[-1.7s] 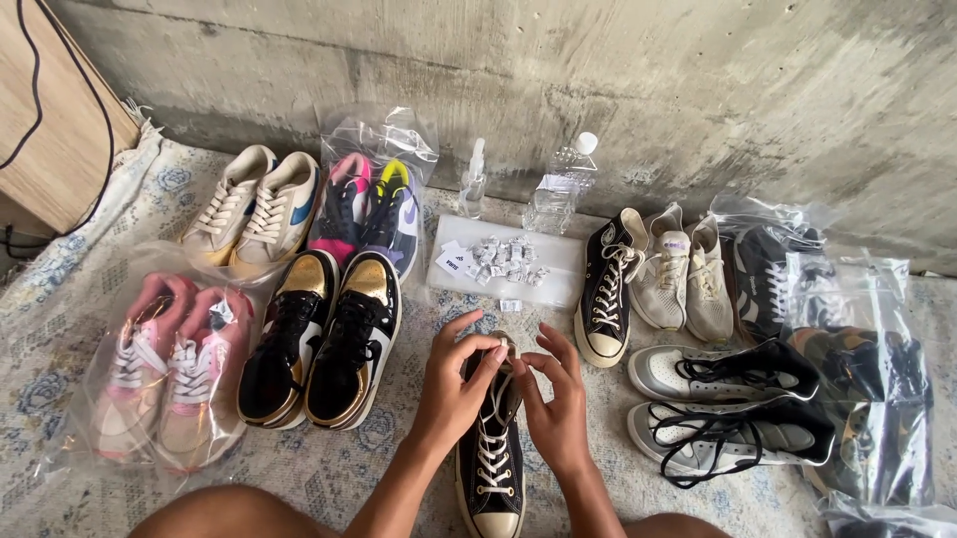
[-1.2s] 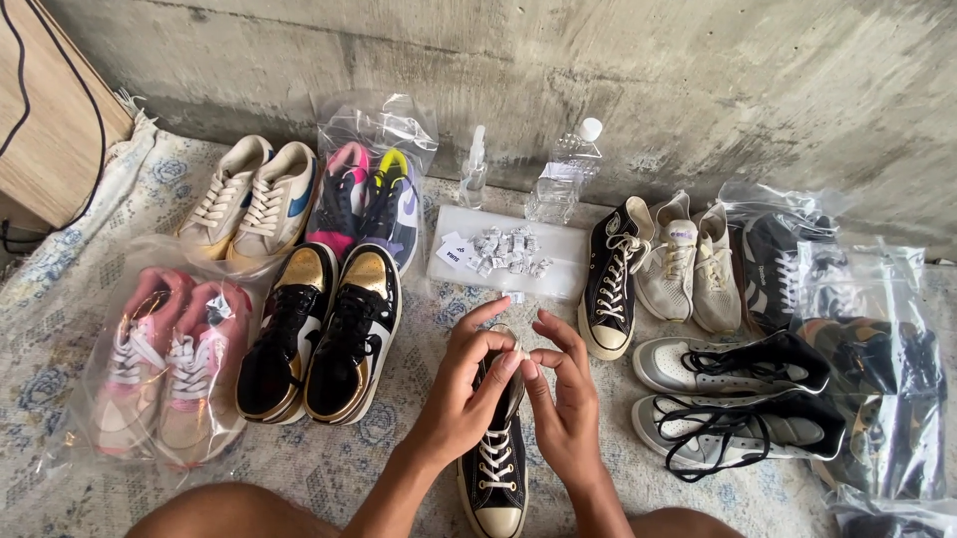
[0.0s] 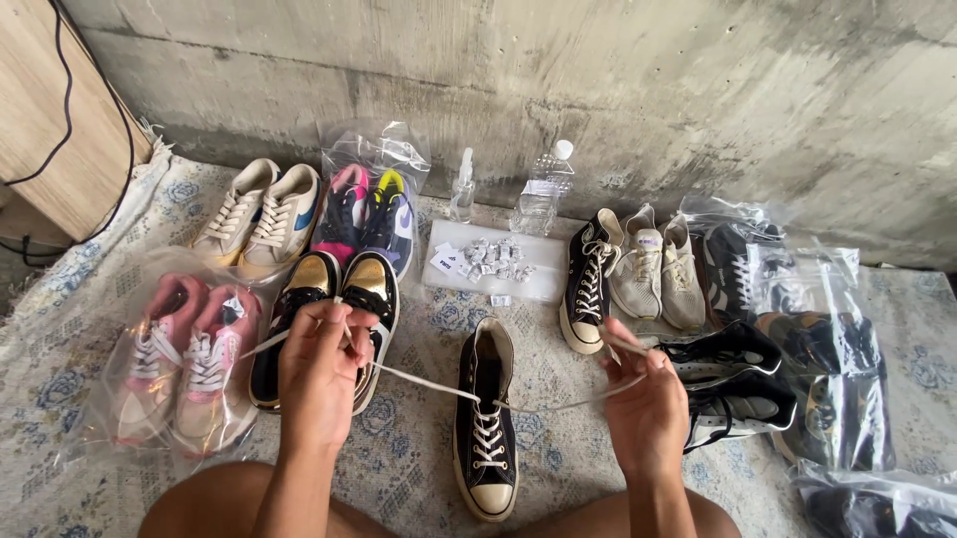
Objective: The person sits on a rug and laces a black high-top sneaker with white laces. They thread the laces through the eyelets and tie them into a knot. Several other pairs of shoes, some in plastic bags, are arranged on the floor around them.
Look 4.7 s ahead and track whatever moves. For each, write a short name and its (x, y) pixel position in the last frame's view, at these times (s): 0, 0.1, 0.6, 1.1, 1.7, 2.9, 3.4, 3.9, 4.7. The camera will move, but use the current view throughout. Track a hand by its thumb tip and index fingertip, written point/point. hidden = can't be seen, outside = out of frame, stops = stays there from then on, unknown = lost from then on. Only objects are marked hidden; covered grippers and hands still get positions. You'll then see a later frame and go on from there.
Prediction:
white shoelace: (487, 409) (488, 414) (486, 430) (489, 435) stops
left hand: (345, 316)/(352, 319) (377, 341)/(386, 342) (460, 418)/(448, 384) (479, 419)/(475, 424) (482, 463)/(477, 469) (492, 432)/(482, 433) (474, 438)/(472, 434) (482, 415)/(479, 417) (486, 416)/(484, 425)
right hand: (647, 360)/(638, 374) (627, 366)/(614, 378) (507, 418)/(532, 400) (501, 426)/(505, 425) (498, 445)/(501, 449) (494, 432)/(501, 428) (495, 444)/(505, 444) (493, 431)/(495, 428) (496, 427)/(501, 427)

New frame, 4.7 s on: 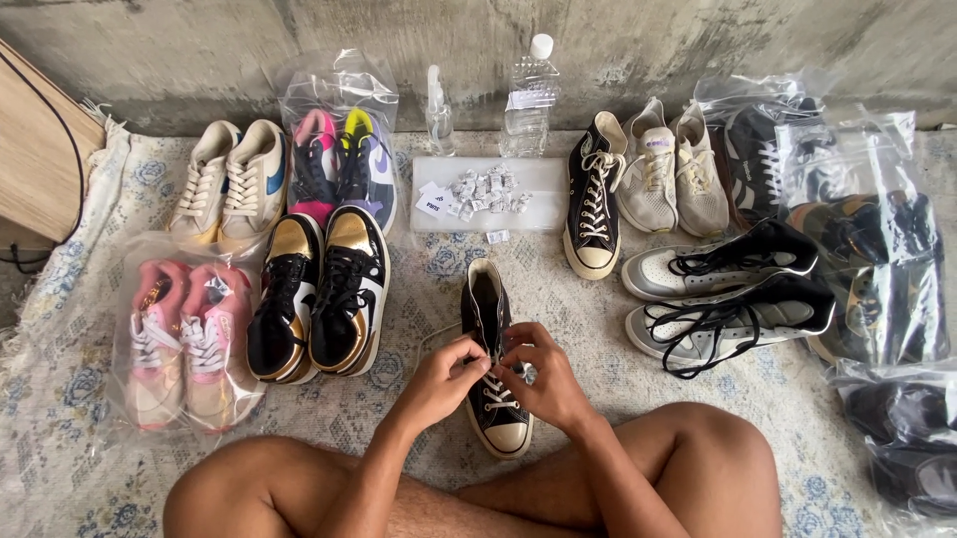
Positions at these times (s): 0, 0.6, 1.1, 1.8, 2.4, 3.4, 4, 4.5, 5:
white shoelace: (495, 381) (492, 380) (495, 385) (502, 383) (497, 377) (481, 364) (482, 363) (472, 348) (483, 354)
left hand: (482, 364)/(482, 373) (506, 407)/(501, 422) (499, 418)/(494, 423) (496, 367)/(499, 345) (503, 365)/(502, 367) (393, 324)/(389, 351) (442, 351)/(417, 378) (379, 311)/(378, 327) (339, 311)/(332, 356)
right hand: (496, 372)/(501, 371) (488, 382)/(500, 371) (506, 383)/(517, 401) (508, 384)/(507, 399) (526, 375)/(523, 398) (552, 362)/(549, 383) (536, 362)/(530, 381) (538, 356)/(533, 375) (547, 351)/(544, 369)

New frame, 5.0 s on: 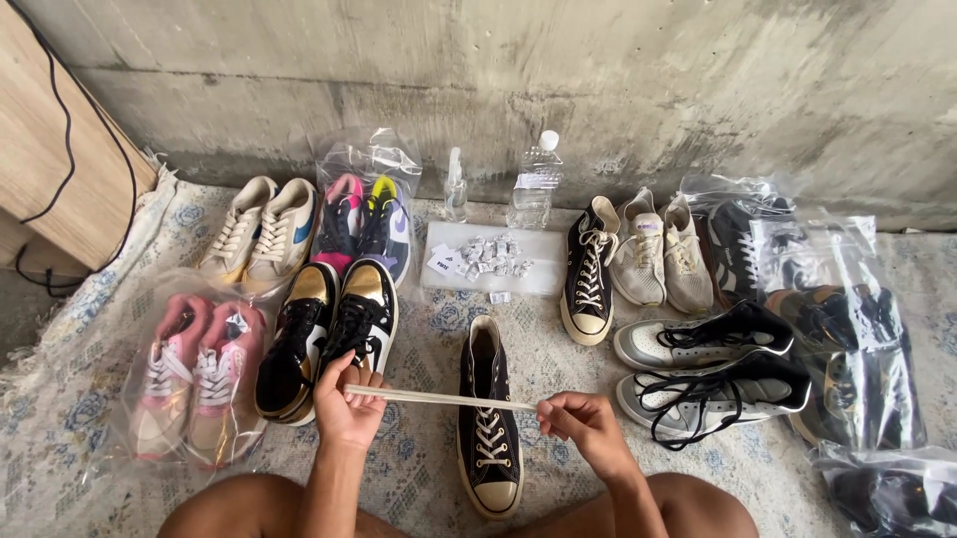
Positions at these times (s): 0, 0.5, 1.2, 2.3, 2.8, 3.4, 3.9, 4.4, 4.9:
white shoelace: (481, 407) (489, 411) (498, 405) (498, 407) (502, 438) (492, 431) (487, 429) (488, 440) (487, 439)
left hand: (353, 355)/(342, 397) (360, 365)/(348, 402) (390, 372)/(377, 407) (436, 387)/(420, 421) (476, 437)/(474, 441) (492, 449)/(490, 457) (486, 417)/(485, 406) (484, 416)/(483, 413) (481, 412)/(478, 412)
right hand: (541, 408)/(537, 425) (546, 409)/(554, 430) (609, 385)/(602, 411) (658, 374)/(651, 395) (628, 380)/(634, 412) (491, 425)/(489, 437) (485, 428)/(487, 441) (501, 437)/(496, 437) (492, 421)/(496, 409)

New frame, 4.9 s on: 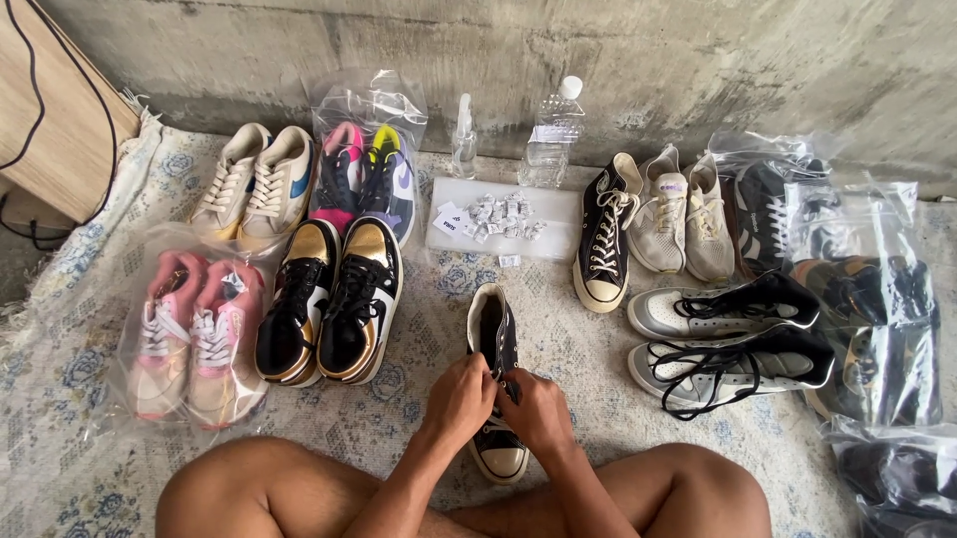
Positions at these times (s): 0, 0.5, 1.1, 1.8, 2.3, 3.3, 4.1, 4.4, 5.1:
left hand: (489, 379)/(486, 379) (489, 380)/(484, 384) (503, 422)/(503, 420) (495, 405)/(489, 403) (493, 417)/(487, 412) (503, 445)/(506, 434) (496, 394)/(500, 394) (498, 392)/(503, 393) (481, 380)/(485, 376)
right hand: (501, 388)/(505, 376) (499, 389)/(502, 376) (496, 391)/(505, 413) (506, 400)/(506, 409) (509, 409)/(502, 412) (501, 419)/(495, 422) (492, 416)/(486, 431) (490, 433)/(490, 444) (513, 424)/(507, 429)

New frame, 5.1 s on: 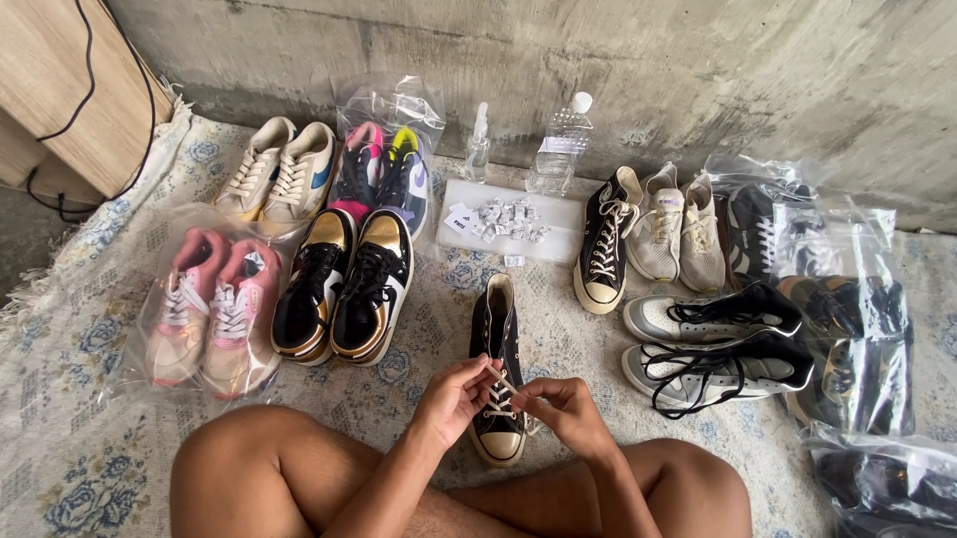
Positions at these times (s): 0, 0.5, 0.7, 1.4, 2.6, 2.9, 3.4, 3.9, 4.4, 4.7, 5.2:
white shoelace: (501, 393) (506, 393) (498, 383) (497, 372) (496, 373) (490, 368) (493, 362) (496, 368) stops
left hand: (485, 362)/(489, 359) (504, 373)/(509, 367) (468, 349)/(471, 340) (467, 344)/(471, 321) (455, 342)/(429, 326) (428, 325)/(411, 300) (421, 308)/(401, 283) (392, 303)/(407, 297) (382, 302)/(383, 289) stops
right hand: (515, 399)/(509, 404) (518, 397)/(511, 405) (520, 397)/(511, 407) (520, 396)/(511, 403) (529, 392)/(520, 399) (524, 394)/(515, 402) (536, 389)/(529, 397) (533, 397)/(531, 407) (536, 398)/(541, 421) stops

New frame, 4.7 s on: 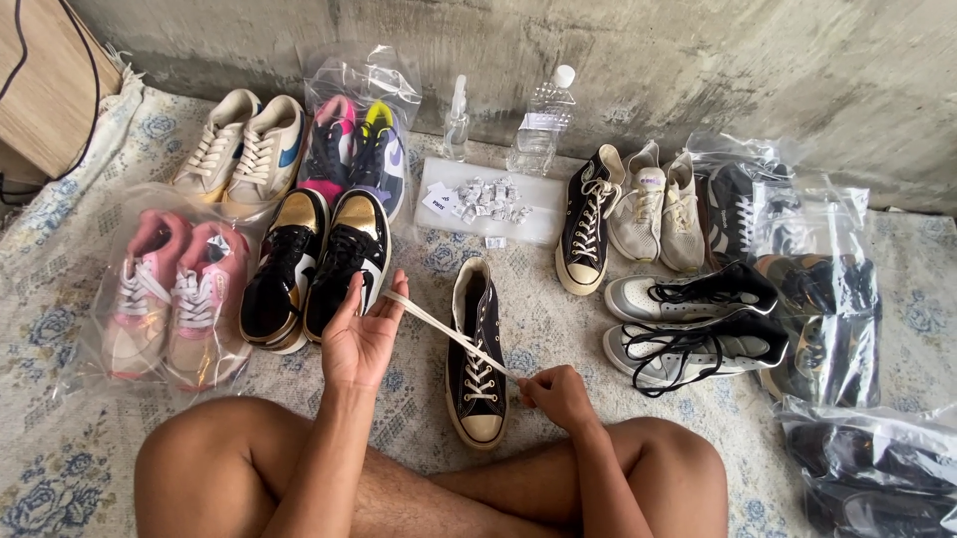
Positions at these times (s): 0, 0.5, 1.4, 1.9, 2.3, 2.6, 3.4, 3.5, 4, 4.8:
white shoelace: (476, 356) (476, 358) (470, 377) (471, 376) (471, 382) (470, 390) (473, 446) (472, 442) (482, 393) (484, 365)
left hand: (355, 288)/(363, 276) (350, 288)/(361, 276) (421, 340)/(417, 340) (437, 365)/(422, 344) (447, 380)/(440, 395) (446, 388)/(428, 362) (533, 426)/(544, 393) (520, 399)/(528, 381) (520, 356)/(523, 348) (498, 331)/(500, 317)
right hand: (524, 379)/(522, 399) (522, 385)/(519, 404) (544, 362)/(547, 384) (517, 359)/(539, 389) (523, 362)/(545, 395) (535, 379)/(531, 408) (535, 407)/(534, 383) (532, 404)/(530, 382) (521, 339)/(519, 341) (508, 333)/(499, 325)

